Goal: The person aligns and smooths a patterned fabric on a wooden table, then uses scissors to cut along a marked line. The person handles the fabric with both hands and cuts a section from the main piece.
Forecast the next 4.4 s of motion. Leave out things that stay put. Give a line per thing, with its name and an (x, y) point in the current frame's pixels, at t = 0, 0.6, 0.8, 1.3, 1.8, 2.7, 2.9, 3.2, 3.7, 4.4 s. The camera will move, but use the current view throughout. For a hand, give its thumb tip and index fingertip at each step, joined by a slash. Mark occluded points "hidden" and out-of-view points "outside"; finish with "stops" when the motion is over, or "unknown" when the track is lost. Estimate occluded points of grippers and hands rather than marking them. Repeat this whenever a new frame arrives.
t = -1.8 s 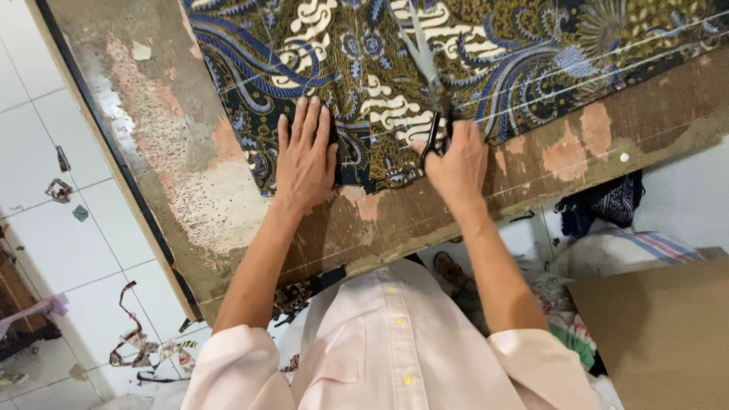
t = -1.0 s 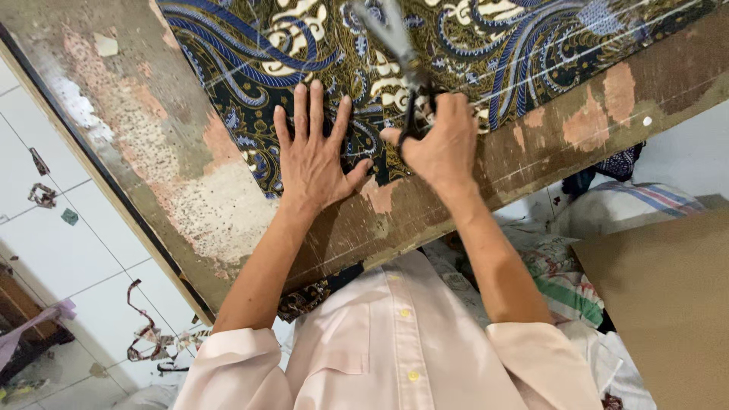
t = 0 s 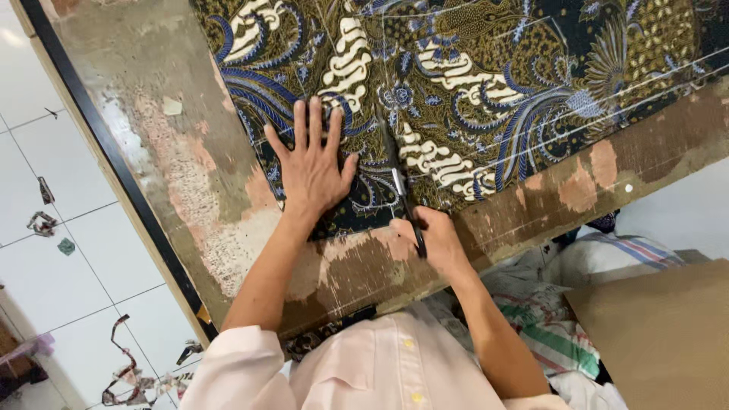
black-handled tailor's scissors: (400, 186) (414, 273) (405, 272) (398, 285) (403, 283) (408, 276) (426, 279) (457, 272) (455, 276) (434, 277)
left hand: (352, 152)/(332, 108) (361, 211)/(358, 187) (357, 210)/(356, 190) (362, 219)/(359, 207) (355, 208)/(348, 178) (348, 214)/(341, 190) (350, 247)/(328, 218) (356, 259)/(330, 227) (355, 264)/(332, 230) (351, 262)/(325, 230)
right hand: (393, 227)/(403, 236) (429, 318)/(434, 324) (415, 313)/(414, 318) (404, 331)/(408, 332) (400, 327)/(408, 333) (410, 323)/(417, 327) (439, 325)/(448, 325) (488, 313)/(502, 303) (491, 312)/(504, 298) (469, 311)/(485, 303)

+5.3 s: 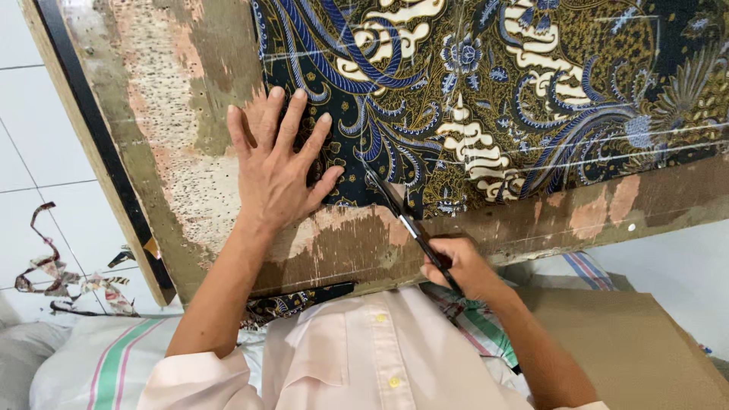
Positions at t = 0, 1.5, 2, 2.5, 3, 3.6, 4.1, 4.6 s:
black-handled tailor's scissors: (409, 225) (381, 184) (377, 176) (370, 191) (367, 188) (336, 169) (315, 152) (314, 123)
left hand: (338, 169)/(326, 119) (324, 111)/(304, 54) (326, 114)/(303, 57) (330, 131)/(313, 78) (342, 45)/outside (359, 59)/(399, 3) (355, 61)/(397, 14) (366, 60)/(406, 25)
right hand: (423, 270)/(436, 269) (369, 207)/(377, 215) (364, 195)/(370, 203) (361, 207)/(366, 216) (359, 213)/(368, 220) (323, 207)/(329, 219) (289, 188)/(290, 205) (276, 136)/(262, 152)

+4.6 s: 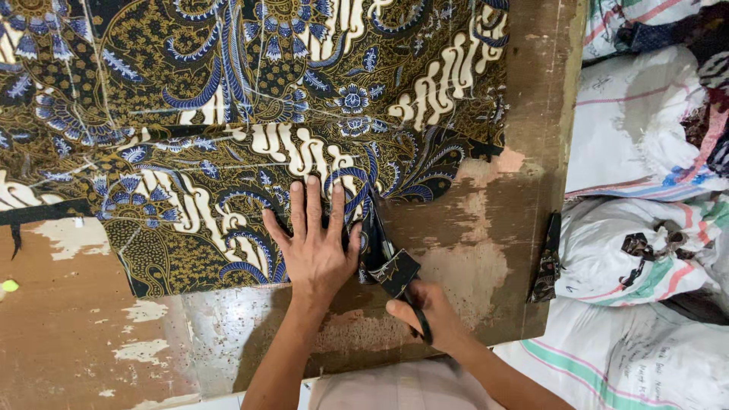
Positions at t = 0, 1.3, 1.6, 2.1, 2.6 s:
black-handled tailor's scissors: (392, 260) (383, 238) (384, 236) (401, 210) (403, 209)
left hand: (357, 222)/(338, 185) (355, 216)/(334, 181) (352, 218)/(332, 182) (324, 227)/(302, 206) (178, 222)/(96, 221)
right hand: (391, 305)/(398, 311) (377, 283)/(384, 294) (380, 280)/(386, 292) (419, 258)/(428, 260) (424, 242)/(432, 242)

